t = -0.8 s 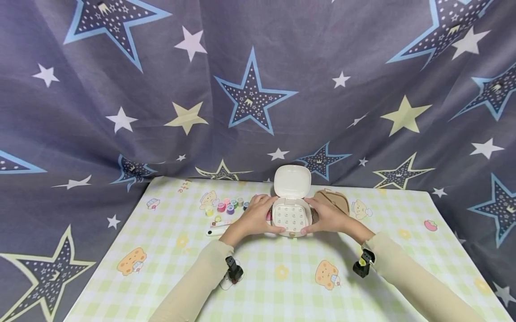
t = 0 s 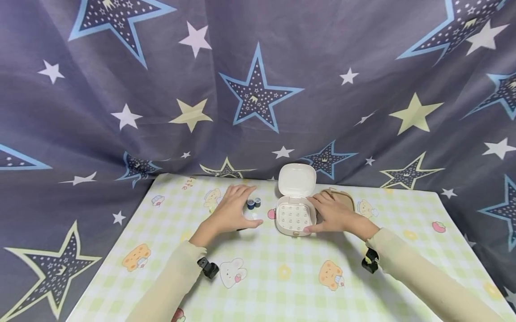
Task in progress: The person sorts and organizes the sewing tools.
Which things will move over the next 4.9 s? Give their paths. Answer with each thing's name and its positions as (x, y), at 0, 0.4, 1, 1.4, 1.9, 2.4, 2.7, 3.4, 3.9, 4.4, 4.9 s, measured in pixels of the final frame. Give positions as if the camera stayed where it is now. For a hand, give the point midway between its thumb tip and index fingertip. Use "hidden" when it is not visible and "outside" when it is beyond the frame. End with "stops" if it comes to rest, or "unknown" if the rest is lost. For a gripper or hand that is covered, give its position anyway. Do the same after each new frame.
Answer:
yellow thread spool: (214, 209) (214, 209) (214, 209) (214, 209) (214, 207) (213, 206) (214, 207) (212, 207) (214, 204) (239, 201) (273, 200)
left hand: (253, 203) (237, 202) (220, 200) (209, 203) (209, 205) (208, 206) (208, 206) (207, 207) (209, 203) (233, 199) (266, 198)

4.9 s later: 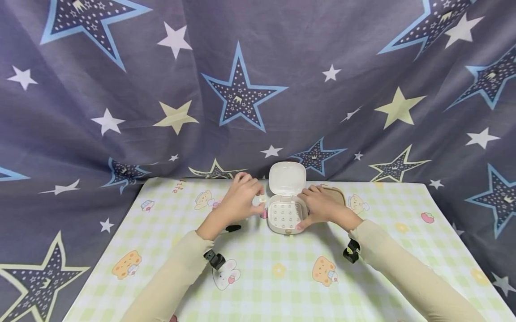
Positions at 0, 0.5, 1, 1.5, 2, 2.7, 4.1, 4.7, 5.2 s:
yellow thread spool: (262, 199) (278, 193) (285, 193) (290, 195) (291, 203) (279, 205) (276, 207) stops
left hand: (256, 198) (274, 193) (282, 193) (286, 196) (285, 204) (272, 207) stops

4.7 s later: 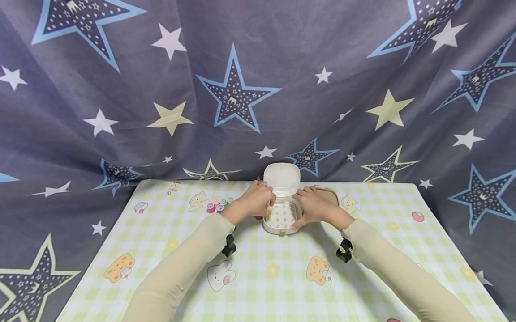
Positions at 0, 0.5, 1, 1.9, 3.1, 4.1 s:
left hand: (263, 210) (263, 210) (267, 206) (217, 201) (205, 206) (204, 201)

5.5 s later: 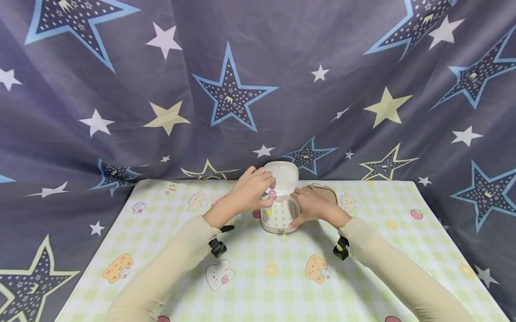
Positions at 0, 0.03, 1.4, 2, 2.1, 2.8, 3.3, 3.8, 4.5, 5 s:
magenta thread spool: (272, 193) (273, 193) (278, 203) (277, 204) (276, 205) stops
left hand: (265, 193) (266, 193) (274, 203) (271, 206) (271, 206) (269, 206) stops

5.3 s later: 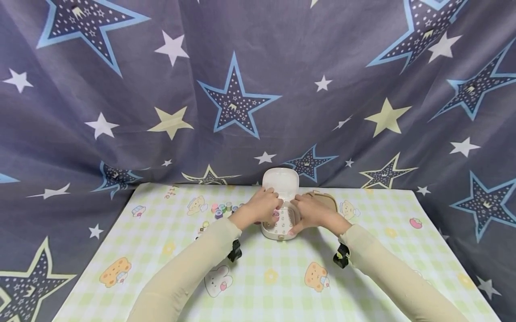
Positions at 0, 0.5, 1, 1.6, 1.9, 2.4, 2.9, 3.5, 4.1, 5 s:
light pink thread spool: (214, 207) (214, 207) (214, 207) (214, 207) (214, 206) (212, 207) (211, 208) (215, 200) (233, 198) (277, 204)
left hand: (270, 214) (259, 200) (222, 196) (210, 205) (210, 205) (208, 206) (205, 207) (211, 200) (228, 198) (269, 204)

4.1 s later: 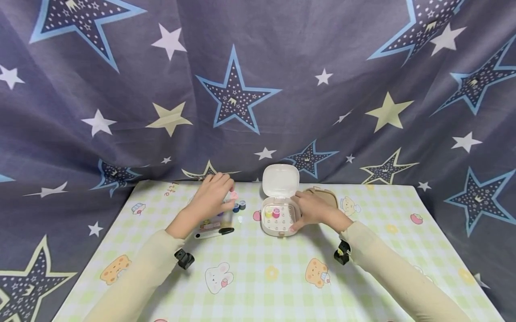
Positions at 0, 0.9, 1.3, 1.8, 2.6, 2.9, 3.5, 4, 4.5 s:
light pink thread spool: (233, 195) (277, 201) (283, 203) (285, 206) (285, 207) stops
left hand: (228, 195) (269, 201) (276, 203) (278, 206) stops

